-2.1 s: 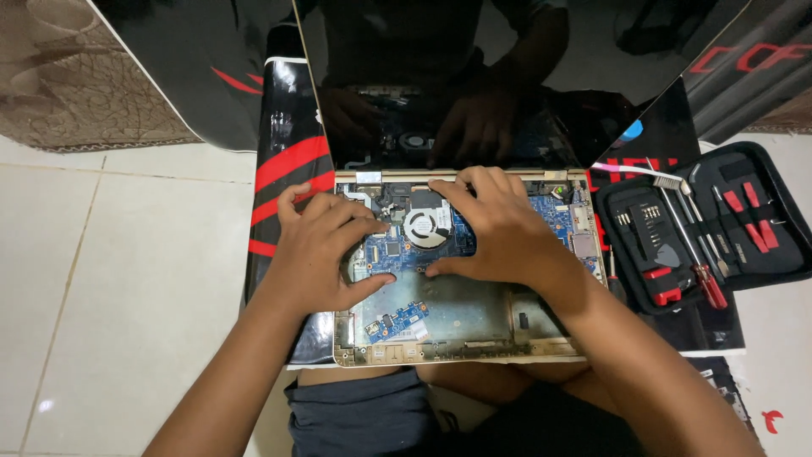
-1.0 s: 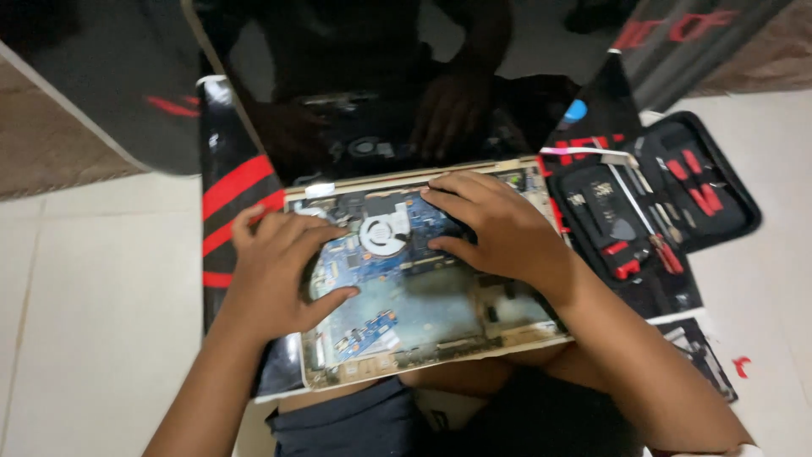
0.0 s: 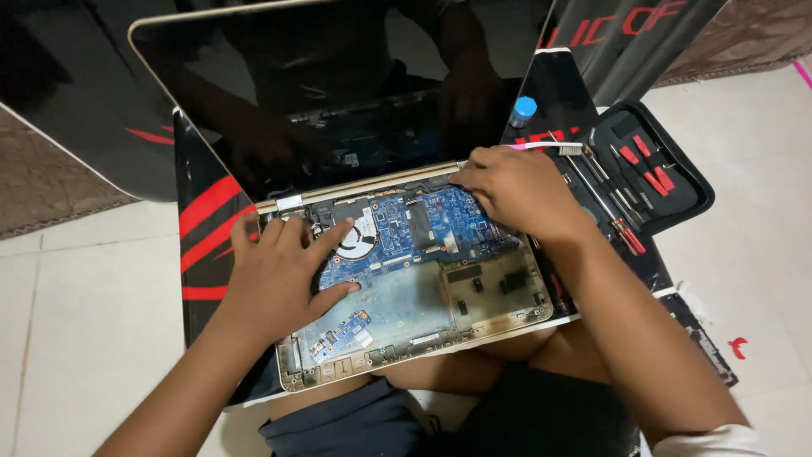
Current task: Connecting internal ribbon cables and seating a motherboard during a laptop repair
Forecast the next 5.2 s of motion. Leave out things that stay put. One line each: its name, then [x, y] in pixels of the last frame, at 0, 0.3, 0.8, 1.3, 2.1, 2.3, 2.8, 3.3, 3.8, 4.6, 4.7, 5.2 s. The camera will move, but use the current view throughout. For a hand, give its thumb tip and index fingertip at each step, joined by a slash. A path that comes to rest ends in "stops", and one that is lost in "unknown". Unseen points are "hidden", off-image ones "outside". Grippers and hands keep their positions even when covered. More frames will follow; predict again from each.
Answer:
blue motherboard with cooling fan: [401, 232] [403, 237] [406, 235] [411, 234] [413, 227] [417, 223] [414, 222] [416, 226] [415, 221] [406, 226] stops
left hand: [350, 283]/[343, 225] [352, 284]/[348, 231] [354, 281]/[342, 221] [351, 283]/[341, 222] [354, 284]/[335, 224] [353, 282]/[337, 223] [353, 286]/[336, 226] [358, 289]/[336, 234] [355, 282]/[330, 219] [360, 276]/[326, 217] [357, 274]/[327, 214] [353, 275]/[330, 212]
right hand: [477, 189]/[463, 185] [472, 181]/[463, 186] [471, 185]/[466, 176] [461, 273]/[488, 215] [474, 258]/[500, 206] [474, 256]/[509, 207] [472, 257]/[502, 208] [474, 258]/[503, 205] [477, 255]/[502, 183] [473, 258]/[495, 188] [471, 256]/[494, 199] [469, 271]/[498, 199]

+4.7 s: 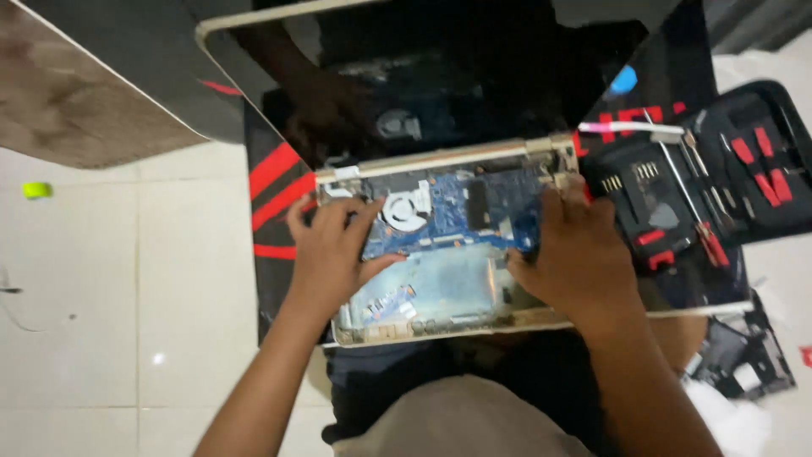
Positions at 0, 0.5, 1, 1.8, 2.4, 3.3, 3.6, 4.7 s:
blue motherboard with cooling fan: [454, 213] [450, 213] [454, 213] [453, 210] [451, 211] [453, 207] [462, 204] [464, 197]
left hand: [404, 257]/[380, 198] [401, 258]/[383, 198] [411, 261]/[379, 201] [409, 256]/[383, 201] [410, 257]/[382, 201] [398, 261]/[357, 193] [397, 257]/[353, 197] [396, 250]/[352, 200]
right hand: [519, 248]/[553, 193] [515, 260]/[558, 192] [523, 247]/[567, 199] [529, 252]/[572, 222] [569, 249]/[584, 229] [460, 238]/[457, 210] [393, 203]/[383, 196] [378, 193]/[363, 185]

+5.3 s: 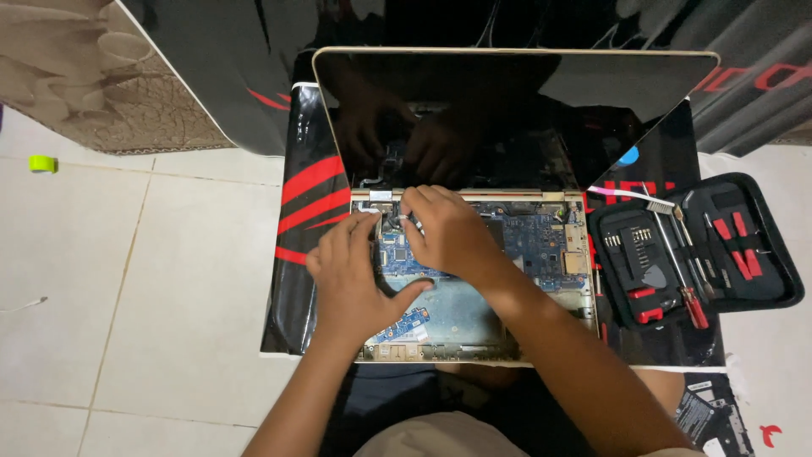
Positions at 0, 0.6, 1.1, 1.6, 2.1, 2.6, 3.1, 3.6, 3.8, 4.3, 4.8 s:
blue motherboard with cooling fan: [485, 242] [480, 248] [473, 246] [468, 246] [469, 248] [485, 253] stops
left hand: [428, 287]/[379, 216] [394, 278]/[365, 247] [388, 276]/[368, 250] [390, 278]/[367, 244] [397, 280]/[381, 240] [373, 267]/[366, 240] [385, 233]/[374, 238] [375, 218]/[366, 222] [355, 233]/[364, 231] [352, 292]/[344, 275] [356, 260]/[344, 258]
right hand: [403, 222]/[405, 214] [400, 212]/[392, 217] [389, 207]/[388, 208] [402, 225]/[397, 208] [460, 325]/[457, 299] [512, 392]/[513, 385] [505, 409]/[507, 401] [505, 415]/[505, 401] [505, 416]/[506, 402] outside/[517, 435] outside

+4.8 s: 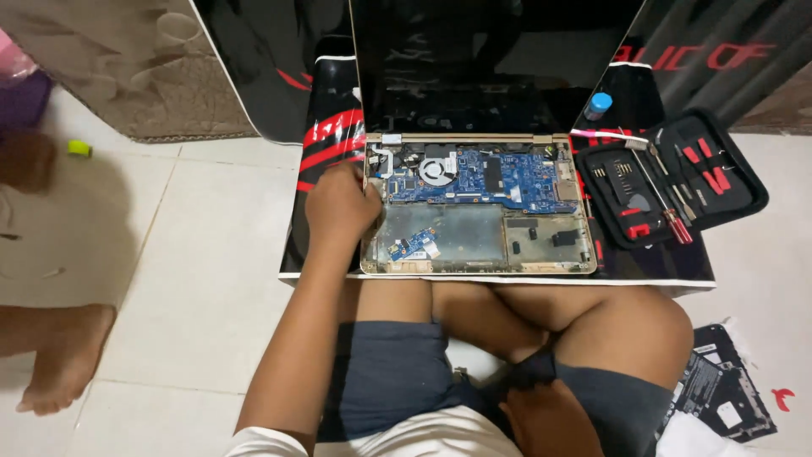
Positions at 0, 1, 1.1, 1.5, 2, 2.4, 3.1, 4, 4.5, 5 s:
left hand: [367, 189]/[357, 188] [364, 197]/[356, 195] [364, 195]/[356, 193] [372, 172]/[356, 162] [478, 183]/[476, 161] [480, 177]/[476, 154] [483, 175]/[477, 156] [479, 175]/[478, 151] [491, 177]/[479, 154] [471, 244]/[452, 202]
right hand: [503, 409]/[515, 408] [515, 390]/[519, 391] [527, 332]/[516, 329] [501, 150]/[498, 144] [488, 151]/[482, 147] [491, 150]/[483, 140] [488, 152]/[484, 145] [498, 161]/[483, 158] [578, 157]/[572, 144] [555, 153]/[549, 146]

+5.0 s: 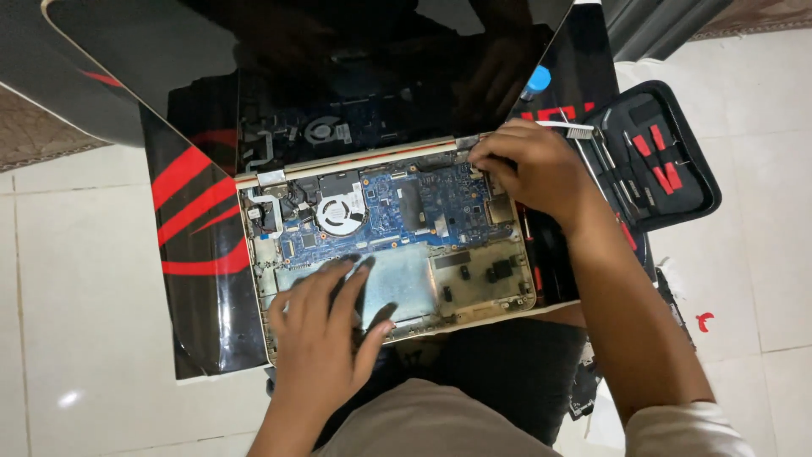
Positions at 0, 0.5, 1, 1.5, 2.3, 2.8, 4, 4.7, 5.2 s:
left hand: [391, 320]/[361, 267] [381, 323]/[349, 282] [381, 325]/[341, 282] [379, 320]/[340, 277] [376, 319]/[334, 272] [378, 320]/[333, 271] [376, 316]/[332, 270] [374, 315]/[332, 301] [319, 323]/[298, 291]
right hand: [483, 165]/[475, 160] [480, 174]/[467, 169] [467, 166]/[459, 167] [470, 164]/[466, 164] [462, 169]/[466, 164] [463, 174]/[465, 168] [473, 169]/[474, 161] [476, 172]/[472, 167] [464, 219]/[462, 200]

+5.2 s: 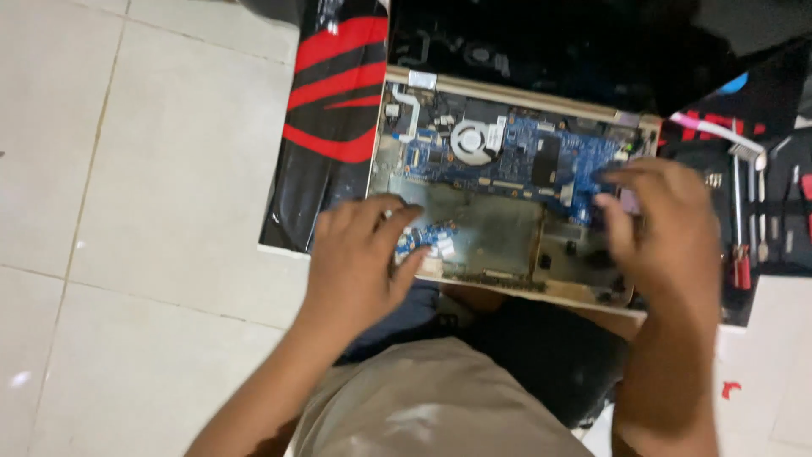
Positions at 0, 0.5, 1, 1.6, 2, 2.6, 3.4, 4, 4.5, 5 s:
small blue circuit board: [426, 237] [417, 229] [421, 236] [377, 181] [358, 169] [359, 170] [349, 171] [348, 166] [351, 166] [353, 158]
white ribbon cable: [414, 104] [414, 104] [414, 104] [414, 104] [402, 114] [372, 113] [362, 123] [361, 100] [371, 104] [384, 101]
left hand: [422, 249]/[415, 209] [417, 242]/[414, 216] [409, 239]/[418, 230] [382, 205]/[368, 171] [364, 193]/[348, 159] [357, 196]/[354, 173] [350, 195]/[349, 179] [346, 195]/[343, 181] [347, 197]/[344, 183] [350, 191]/[348, 180]
right hand: [603, 200]/[611, 179] [470, 251]/[474, 228] [439, 236]/[424, 212] [395, 206]/[399, 185] [408, 159]/[406, 143] [387, 125]/[376, 120] [367, 146]/[380, 131] [377, 135]/[373, 126] [374, 136]/[399, 131] [415, 139]/[401, 132]

